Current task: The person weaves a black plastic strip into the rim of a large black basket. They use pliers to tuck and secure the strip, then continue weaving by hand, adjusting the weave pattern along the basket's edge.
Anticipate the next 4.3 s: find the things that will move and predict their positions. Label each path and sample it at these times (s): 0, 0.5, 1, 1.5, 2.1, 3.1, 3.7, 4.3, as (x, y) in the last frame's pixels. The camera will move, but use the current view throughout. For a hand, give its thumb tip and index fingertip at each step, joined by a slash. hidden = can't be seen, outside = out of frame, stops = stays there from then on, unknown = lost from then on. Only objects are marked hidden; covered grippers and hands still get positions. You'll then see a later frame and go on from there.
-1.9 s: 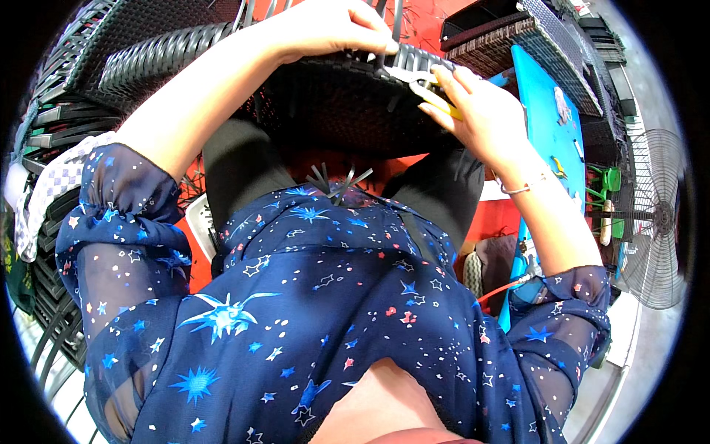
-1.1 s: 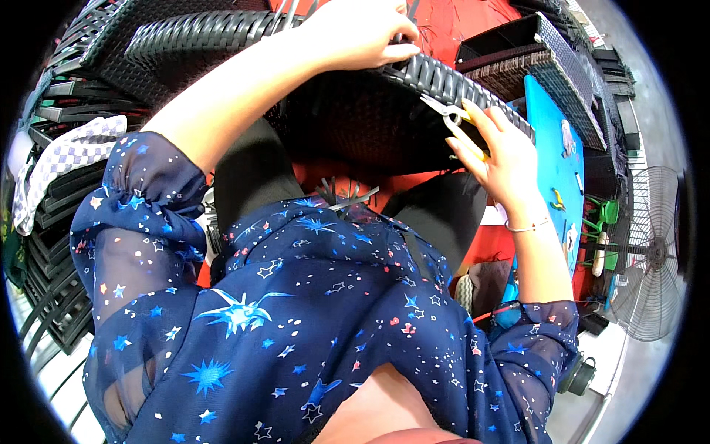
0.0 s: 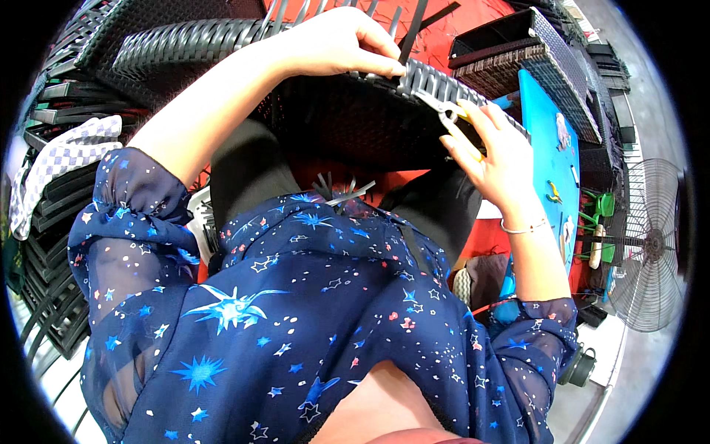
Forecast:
yellow-handled pliers: (449, 113) (433, 105) (430, 107) (428, 102) (446, 103) (433, 91) (420, 91) (413, 92)
black plastic strip: (412, 33) (407, 42) (403, 47) (400, 51) (415, 20) (402, 27) (399, 32) (395, 29)
left hand: (398, 70)/(387, 71) (392, 75)/(385, 72) (392, 72)/(384, 69) (393, 40)/(390, 48) (382, 20)/(369, 18) (390, 55)/(384, 59) (391, 49)/(389, 52) (387, 50)/(386, 52)
right hand: (445, 141)/(463, 104) (430, 129)/(452, 93) (428, 135)/(444, 87) (426, 123)/(437, 86) (441, 125)/(454, 84) (431, 117)/(452, 79) (418, 117)/(438, 82) (418, 119)/(433, 81)

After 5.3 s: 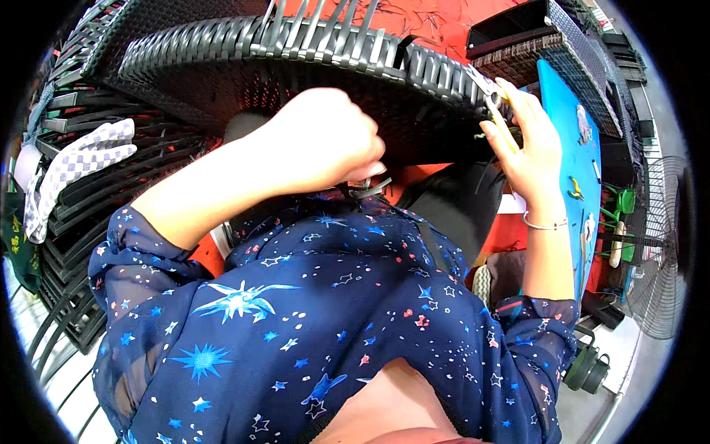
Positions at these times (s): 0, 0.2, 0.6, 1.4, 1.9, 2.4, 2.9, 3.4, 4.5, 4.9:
yellow-handled pliers: (494, 102) (500, 113) (563, 162) (567, 245) (563, 253) (557, 251) (535, 244) stops
black plastic strip: (404, 47) (404, 47) (363, 143) (322, 164) (346, 157) (329, 169) (359, 88) (367, 69) (363, 71) (372, 68)
left hand: (373, 167)/(348, 153) (400, 50)/(399, 31) (350, 106)/(370, 94) (326, 148)/(338, 138) (343, 88)/(326, 112) (356, 136)/(345, 149) (362, 63)/(358, 67) (360, 73)/(358, 79) (362, 70)/(356, 75) (366, 78)/(359, 87)
right hand: (483, 126)/(500, 84) (488, 134)/(504, 90) (549, 168)/(567, 144) (564, 233)/(578, 244) (565, 236)/(582, 240) (540, 152)/(548, 118) (411, 162)/(415, 98) (409, 160)/(412, 96) unknown

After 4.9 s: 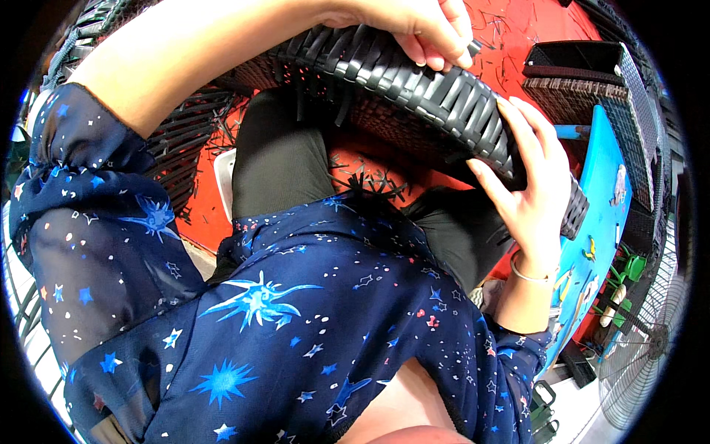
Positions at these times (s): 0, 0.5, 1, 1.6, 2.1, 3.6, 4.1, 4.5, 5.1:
black plastic strip: (468, 53) (479, 64) (425, 124) (448, 100) (459, 80) (529, 90) (534, 90) (533, 89) (552, 115)
left hand: (461, 63)/(449, 68) (460, 78)/(441, 71) (428, 109)/(427, 87) (443, 125)/(438, 152) (447, 116)/(437, 142) (477, 83)/(475, 48) (481, 82)/(479, 50) (484, 81)/(481, 51) (487, 83)/(487, 52)
right hand: (475, 160)/(502, 102) (475, 160)/(500, 101) (473, 156)/(497, 102) (477, 148)/(500, 101) (486, 137)/(506, 94) (526, 123)/(534, 120) (527, 122)/(534, 120) (525, 123)/(535, 122) (532, 116)/(542, 113)

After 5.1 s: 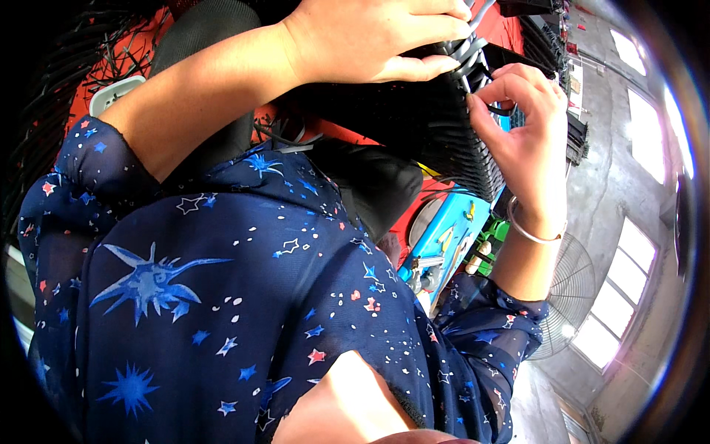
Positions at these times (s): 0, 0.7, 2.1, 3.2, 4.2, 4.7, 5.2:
black plastic strip: (496, 107) (497, 100) (498, 86) (485, 85) (484, 87) (497, 114) (500, 110)

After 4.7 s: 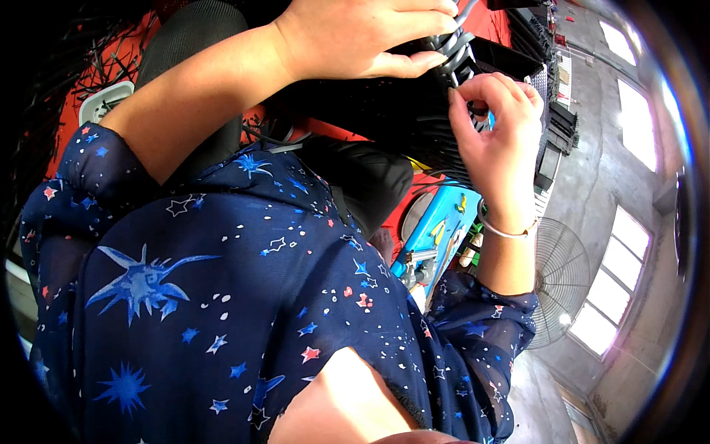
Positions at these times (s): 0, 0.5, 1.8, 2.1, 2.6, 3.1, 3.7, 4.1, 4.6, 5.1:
black plastic strip: (475, 109) (478, 105) (462, 101) (469, 87) (469, 88) (453, 51) (431, 32) (416, 31) (413, 22) (412, 22)
right hand: (453, 94)/(464, 101) (453, 94)/(461, 99) (447, 92)/(454, 92) (469, 100)/(476, 93) (466, 98)/(476, 83) (449, 77)/(461, 64) (435, 50)/(443, 42) (424, 43)/(432, 37) (421, 34)/(431, 29) (426, 38)/(430, 28)

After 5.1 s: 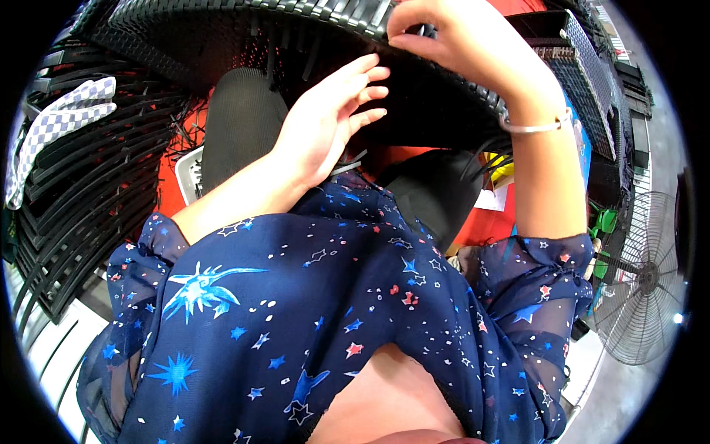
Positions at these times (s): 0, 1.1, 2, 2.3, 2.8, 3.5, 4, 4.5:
black plastic strip: (385, 38) (399, 40) (364, 78) (370, 63) (380, 75) (391, 107) (392, 107) (417, 116)
left hand: (361, 77)/(376, 61) (375, 93)/(382, 78) (361, 93)/(356, 115) (370, 61)/(376, 94) (384, 87)/(361, 104) (391, 117)/(373, 127) (392, 116)/(373, 127) (411, 127)/(400, 127)
right hand: (404, 46)/(403, 35) (416, 53)/(414, 40) (433, 99)/(447, 29) (433, 93)/(447, 26) (437, 111)/(465, 33) (422, 149)/(426, 73) (420, 121)/(470, 35) (422, 124)/(454, 59)

